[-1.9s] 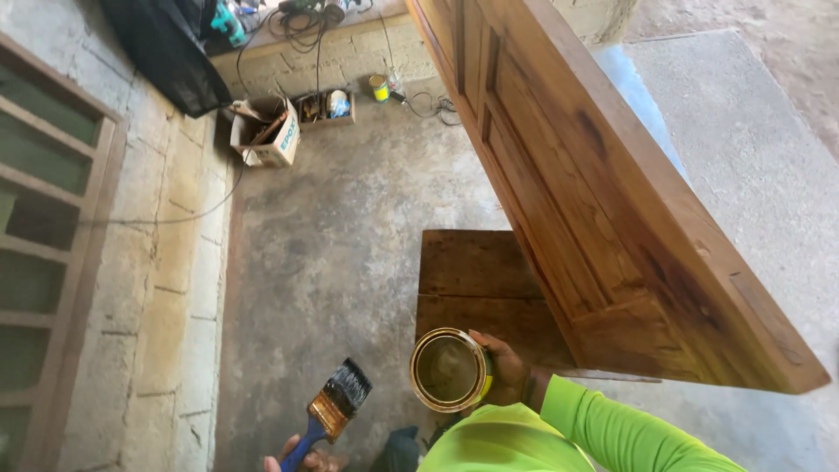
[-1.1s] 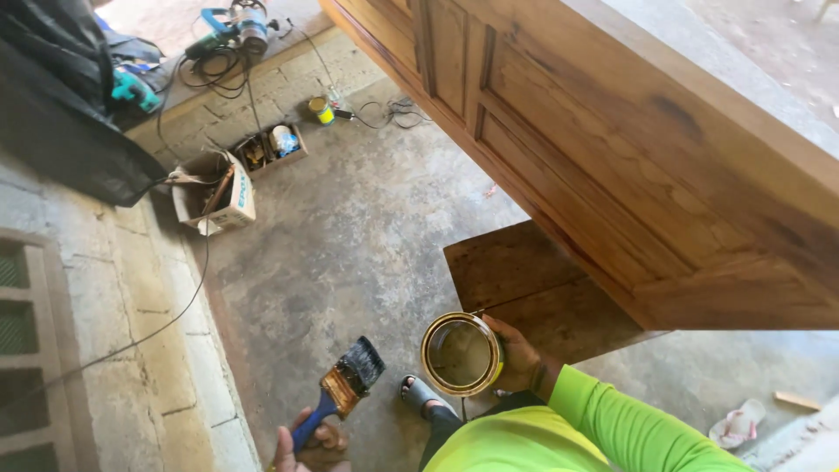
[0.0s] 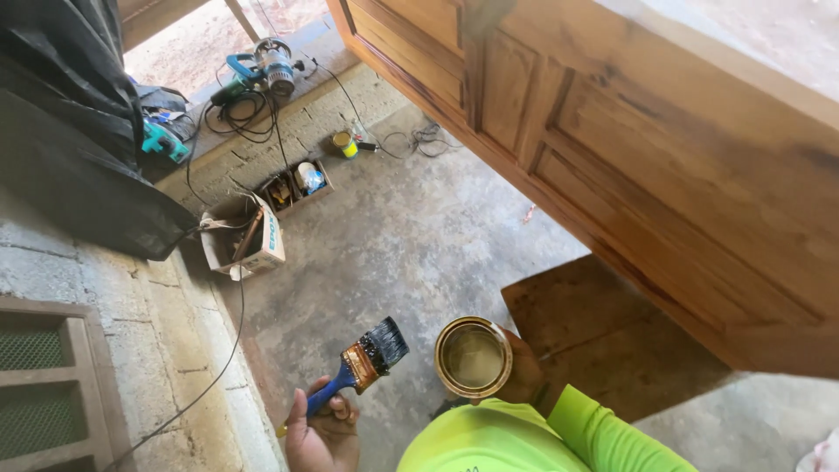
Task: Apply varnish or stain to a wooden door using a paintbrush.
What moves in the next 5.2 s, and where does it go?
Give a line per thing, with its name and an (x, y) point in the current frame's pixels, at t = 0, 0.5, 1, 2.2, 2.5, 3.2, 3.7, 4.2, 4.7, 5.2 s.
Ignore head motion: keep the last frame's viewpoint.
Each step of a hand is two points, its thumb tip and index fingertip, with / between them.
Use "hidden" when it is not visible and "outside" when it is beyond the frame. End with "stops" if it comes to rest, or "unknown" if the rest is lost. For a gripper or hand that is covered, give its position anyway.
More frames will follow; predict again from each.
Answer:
blue-handled paintbrush: (350, 371) (324, 273) (320, 170) (302, 14) outside outside outside outside outside outside
open yellow-green varnish can: (473, 358) (438, 259) (422, 184) (384, 89) (394, 77) (353, 60) (354, 47) stops
left hand: (294, 395)/(322, 382) (269, 290)/(296, 279) (271, 169)/(297, 170) (265, 17)/(286, 20) outside outside outside outside outside outside
right hand: (496, 325)/(459, 336) (462, 230)/(426, 244) (436, 172)/(393, 181) (406, 64)/(379, 69) (411, 56)/(392, 61) (373, 49)/(362, 44) (369, 34)/(362, 33) (366, 29)/(362, 28) (370, 36)/(362, 34) (370, 35)/(355, 30)

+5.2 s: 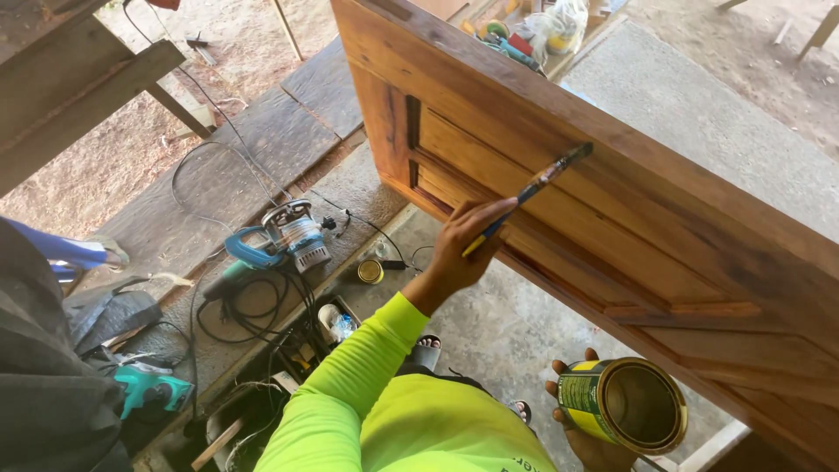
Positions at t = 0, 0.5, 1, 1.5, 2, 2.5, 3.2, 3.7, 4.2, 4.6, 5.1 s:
blue-handled paintbrush: (530, 193) (420, 127) (475, 163) (441, 233) (398, 150) (396, 106) (404, 102) (428, 105) (424, 105) (420, 106) (493, 161)
open yellow-green varnish can: (625, 404) (620, 402) (615, 401) (585, 381) (608, 377) (597, 377) (585, 368) (586, 370) (587, 373) (578, 371) (579, 367)
left hand: (506, 229)/(510, 196) (429, 171)/(425, 147) (458, 198)/(451, 170) (433, 254)/(434, 233) (394, 179)/(387, 160) (404, 139)/(392, 117) (397, 144)/(393, 120) (418, 141)/(411, 112) (419, 140)/(412, 114) (421, 149)/(414, 123) (473, 206)/(478, 173)

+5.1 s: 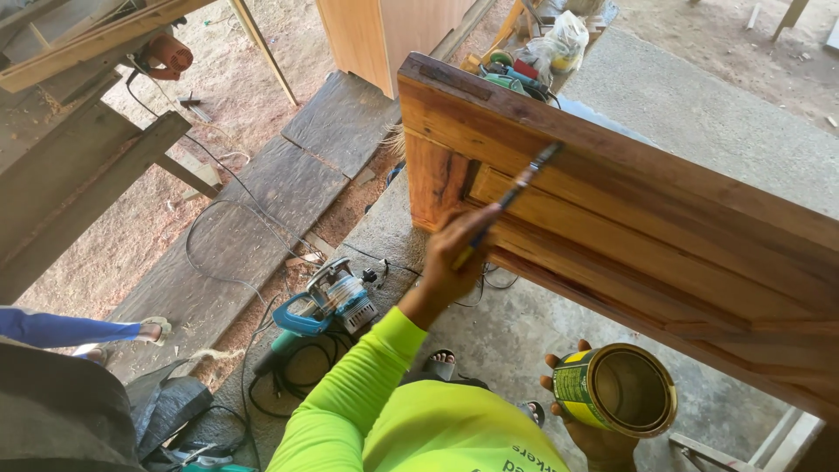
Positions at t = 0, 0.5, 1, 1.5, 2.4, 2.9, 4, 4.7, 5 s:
blue-handled paintbrush: (510, 197) (432, 167) (407, 171) (497, 209) (396, 150) (418, 140) (510, 196) (451, 187) (540, 216)
open yellow-green varnish can: (617, 389) (620, 398) (617, 393) (609, 392) (625, 410) (617, 401) (600, 388) (605, 394) (624, 403)
left hand: (495, 243)/(497, 211) (438, 202)/(428, 183) (421, 206)/(410, 185) (488, 240)/(484, 214) (405, 179)/(390, 158) (418, 175)/(407, 153) (509, 232)/(498, 201) (464, 224)/(454, 199) (544, 251)/(533, 221)
right hand: (647, 393)/(579, 346) (650, 395)/(583, 353) (649, 390)/(581, 349) (640, 397)/(572, 346) (645, 404)/(584, 362) (641, 389)/(581, 353) (631, 387)/(566, 346) (643, 394)/(572, 347) (661, 406)/(590, 357)

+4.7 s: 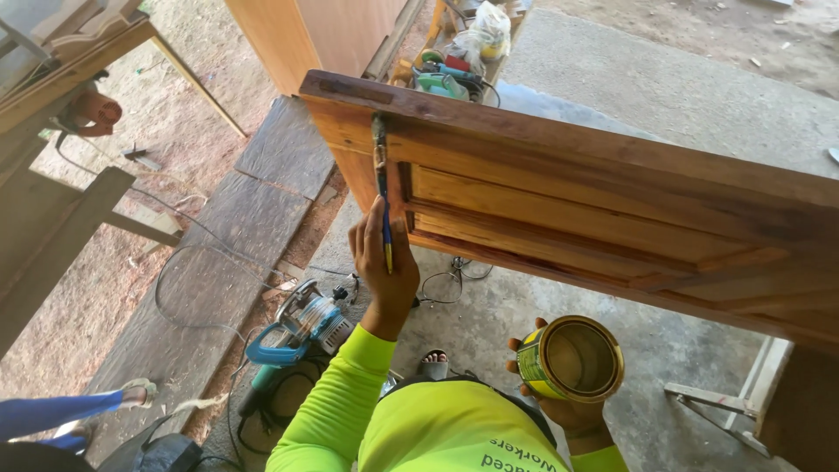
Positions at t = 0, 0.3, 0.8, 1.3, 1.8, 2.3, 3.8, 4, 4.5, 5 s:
blue-handled paintbrush: (383, 187) (474, 200) (522, 211) (502, 189) (536, 209) (618, 305) outside outside outside outside
open yellow-green varnish can: (573, 359) (591, 364) (636, 365) (648, 358) (663, 369) (702, 403) (731, 455) (730, 457) (694, 451) (715, 456)
left hand: (404, 221)/(387, 198) (485, 234)/(468, 206) (514, 249)/(514, 222) (505, 226)/(494, 201) (542, 261)/(549, 237) (612, 302)/(610, 282) outside outside outside outside
right hand: (607, 352)/(537, 320) (624, 361)/(555, 326) (677, 358)/(595, 326) (686, 348)/(606, 323) (712, 363)/(641, 333) (764, 408)/(714, 366) (788, 426)/(706, 368) (780, 421)/(702, 365) (743, 400)/(680, 351) (764, 420)/(695, 366)

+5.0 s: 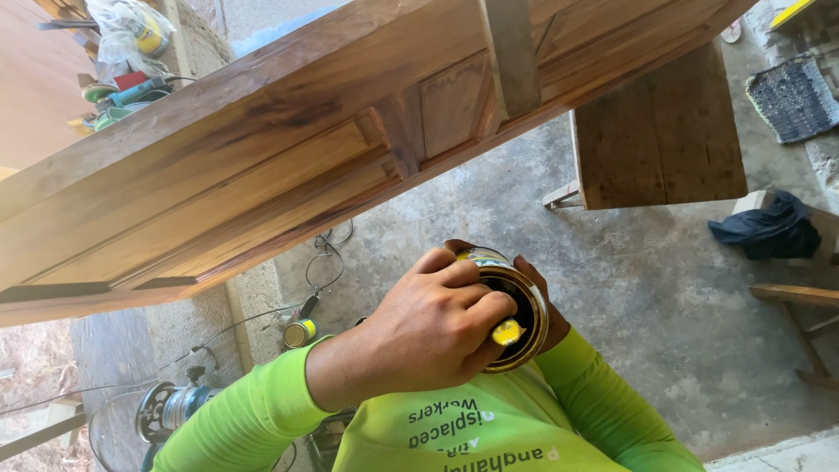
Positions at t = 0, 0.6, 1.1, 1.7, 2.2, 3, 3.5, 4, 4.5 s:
blue-handled paintbrush: (507, 323) (506, 323) (452, 310) (265, 320) (248, 340) (201, 359) (184, 350) (220, 350) (149, 369)
open yellow-green varnish can: (502, 308) (499, 310) (475, 305) (392, 294) (361, 301) (344, 309) (346, 298) (317, 284) (270, 295)
left hand: (498, 345)/(503, 318) (498, 345)/(492, 324) (453, 341)/(444, 323) (191, 339)/(218, 317) (176, 364)/(201, 341) (183, 361)/(185, 347) (137, 363)/(157, 346) (175, 391)/(185, 369) (136, 421)/(141, 389)
right hand: (515, 251)/(452, 245) (514, 258)/(456, 258) (492, 247)/(432, 249) (368, 274)/(342, 258) (353, 309)/(338, 271) (362, 265)/(316, 281) (362, 269)/(321, 276) (331, 267)/(290, 277) (284, 274)/(233, 304)

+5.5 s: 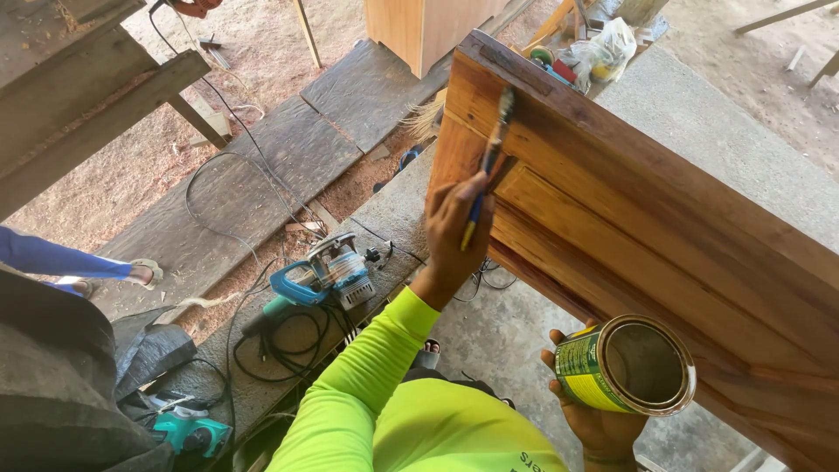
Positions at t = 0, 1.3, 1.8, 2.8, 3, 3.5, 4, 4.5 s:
blue-handled paintbrush: (489, 160) (537, 202) (450, 135) (440, 141) (454, 143) (442, 137) (452, 154) (486, 166)
left hand: (484, 194)/(477, 174) (523, 234)/(520, 207) (450, 170)/(442, 149) (443, 174)/(434, 152) (451, 175)/(444, 156) (444, 165)/(436, 146) (453, 188)/(449, 169) (476, 197)/(472, 174)

